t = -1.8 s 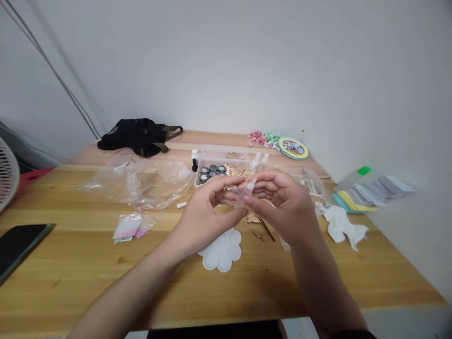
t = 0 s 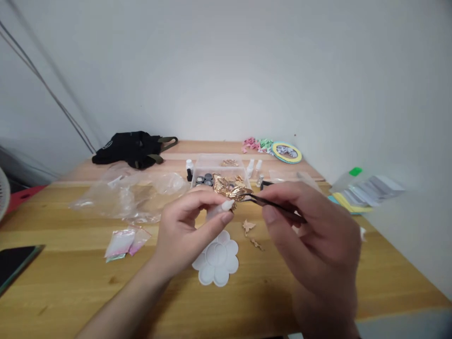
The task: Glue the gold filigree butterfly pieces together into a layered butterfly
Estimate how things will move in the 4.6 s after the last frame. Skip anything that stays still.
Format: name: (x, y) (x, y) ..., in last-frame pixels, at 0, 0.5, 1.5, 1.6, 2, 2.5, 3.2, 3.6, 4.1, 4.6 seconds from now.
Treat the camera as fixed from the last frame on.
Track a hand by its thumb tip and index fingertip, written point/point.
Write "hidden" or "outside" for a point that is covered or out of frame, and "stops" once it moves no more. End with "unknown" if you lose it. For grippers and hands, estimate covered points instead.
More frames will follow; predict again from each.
small translucent glue tube: (222, 207) (215, 211) (213, 213) stops
gold filigree butterfly: (231, 188) (226, 189) (225, 189) (224, 190) (224, 190) (230, 195) stops
dark curved tweezers: (275, 206) (259, 211) (253, 215) (253, 214) (252, 214) (254, 215) (260, 215) stops
left hand: (231, 210)/(231, 205) (230, 216)/(228, 207) (229, 217)/(226, 209) (229, 216)/(227, 207) (230, 216)/(227, 210) (229, 213)/(233, 212) stops
right hand: (266, 210)/(257, 206) (259, 216)/(253, 215) (260, 219)/(253, 213) (261, 218)/(253, 213) (260, 216)/(254, 214) (260, 216)/(256, 214) (261, 217)/(257, 215) (265, 216)/(256, 214) stops

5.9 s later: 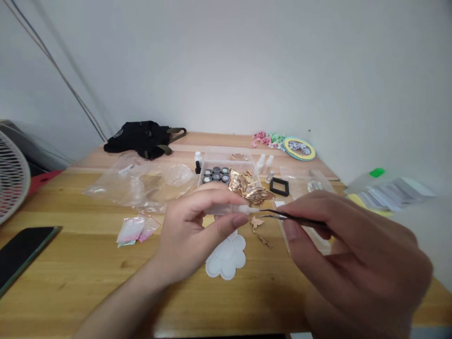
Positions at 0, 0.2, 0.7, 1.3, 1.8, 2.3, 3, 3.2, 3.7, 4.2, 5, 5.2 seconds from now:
small translucent glue tube: (234, 210) (233, 209) (233, 211) (231, 210) (226, 205) (226, 205) (231, 210) (230, 209) (228, 210) (228, 210) (222, 205) (222, 203)
dark curved tweezers: (295, 218) (296, 219) (295, 219) (291, 217) (270, 207) (276, 210) (277, 214) (277, 213) (276, 211) (276, 213) (268, 207) (266, 206)
left hand: (248, 215)/(251, 208) (248, 213)/(249, 209) (250, 216)/(250, 210) (249, 211)/(249, 208) (242, 204)/(243, 202) (243, 204)/(245, 203) (249, 213)/(249, 210) (247, 210)/(249, 209) (245, 211)/(248, 208) (247, 214)/(248, 205) (245, 206)/(239, 202) (243, 205)/(237, 199)
right hand: (287, 219)/(285, 221) (284, 219)/(283, 223) (290, 216)/(284, 224) (287, 219)/(281, 217) (280, 216)/(262, 196) (281, 214)/(266, 192) (285, 217)/(265, 198) (283, 215)/(265, 199) (283, 215)/(268, 198) (281, 214)/(267, 198) (279, 213)/(264, 197) (278, 212)/(263, 196)

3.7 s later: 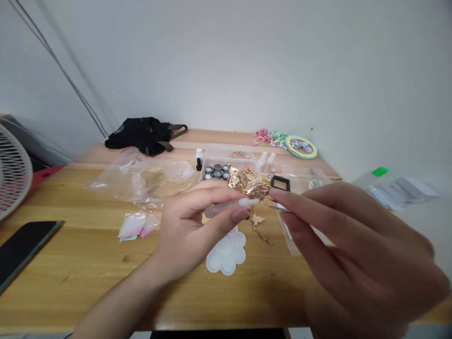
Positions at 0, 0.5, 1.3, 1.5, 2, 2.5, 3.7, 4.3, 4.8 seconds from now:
small translucent glue tube: (231, 206) (231, 206) (225, 201) stops
gold filigree butterfly: (248, 184) (248, 185) (244, 180) (243, 179) (241, 178) stops
dark curved tweezers: (280, 208) (281, 211) (273, 204) (271, 203) (270, 201) (268, 200) (267, 199) hidden hidden
left hand: (248, 208)/(251, 204) (250, 211)/(252, 201) (248, 203)/(242, 198) (246, 202)/(241, 196) stops
right hand: (287, 212)/(272, 195) (284, 211)/(272, 195) (283, 210)/(268, 194) (282, 209)/(267, 193) (281, 206)/(267, 192) (284, 201)/(265, 190) (281, 202)/(264, 191) (279, 202)/(263, 192) (278, 205)/(263, 192)

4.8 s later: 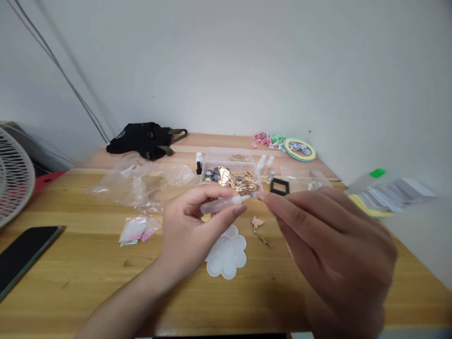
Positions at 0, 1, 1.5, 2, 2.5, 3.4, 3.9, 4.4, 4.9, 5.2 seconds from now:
small translucent glue tube: (223, 203) (224, 198) (223, 196) (214, 222) (212, 246) (235, 239) (252, 224) (251, 226) (250, 226) (246, 225)
gold filigree butterfly: (237, 182) (236, 181) (235, 188) (225, 213) (217, 219) (206, 228) (219, 232) (220, 238) (226, 248) (225, 250)
dark curved tweezers: hidden (291, 190) (263, 207) (255, 210) (268, 224) stops
left hand: (241, 205)/(236, 198) (239, 195)/(237, 195) (235, 190)/(232, 195) (217, 214)/(221, 218) (216, 228)/(218, 227) (211, 235)/(196, 211) (225, 241)/(218, 225) (227, 245)/(220, 230) (230, 257)/(234, 227) (228, 261)/(233, 229)
right hand: (274, 208)/(259, 195) (292, 194)/(279, 178) (262, 208)/(255, 208) (258, 210)/(252, 207) (201, 266)/(196, 248) (238, 250)/(237, 240) (259, 222)/(254, 225) (259, 222)/(252, 217) (254, 218)/(248, 221) (244, 218)/(242, 225)

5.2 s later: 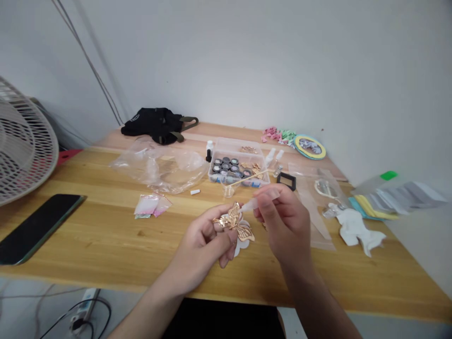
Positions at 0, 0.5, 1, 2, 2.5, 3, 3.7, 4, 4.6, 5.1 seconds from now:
gold filigree butterfly: (236, 223) (235, 224) (235, 224) (189, 240) (172, 243) (174, 239) stops
left hand: (240, 231)/(243, 207) (241, 231)/(243, 206) (239, 229)/(242, 209) (195, 243)/(195, 237) (175, 246)/(174, 236) (174, 242)/(174, 230) stops
right hand: (259, 194)/(255, 201) (256, 196)/(256, 208) (267, 186)/(262, 197) (259, 201)/(257, 195) (259, 204)/(257, 195) (262, 200)/(258, 199) (258, 205)/(256, 204) (257, 206)/(255, 207) (256, 208)/(252, 208) (255, 207)/(250, 209)

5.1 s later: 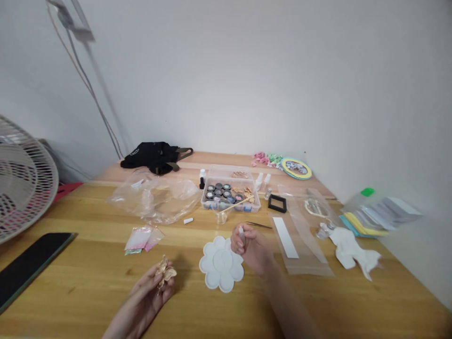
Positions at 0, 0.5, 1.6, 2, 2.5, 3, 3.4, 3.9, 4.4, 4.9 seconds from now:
gold filigree butterfly: (165, 273) (181, 266) (223, 243) (223, 243) (223, 243) stops
left hand: (167, 276)/(166, 262) (182, 262)/(183, 255) (232, 245)/(229, 234) (232, 245)/(231, 236) stops
right hand: (243, 233)/(239, 236) (243, 232)/(239, 232) (239, 223)/(237, 225) (237, 224)/(236, 229) (236, 226)/(234, 230) (235, 228)/(234, 232) (233, 228)/(233, 233) (233, 230)/(233, 235) (233, 231)/(233, 235) (234, 228)/(235, 232)

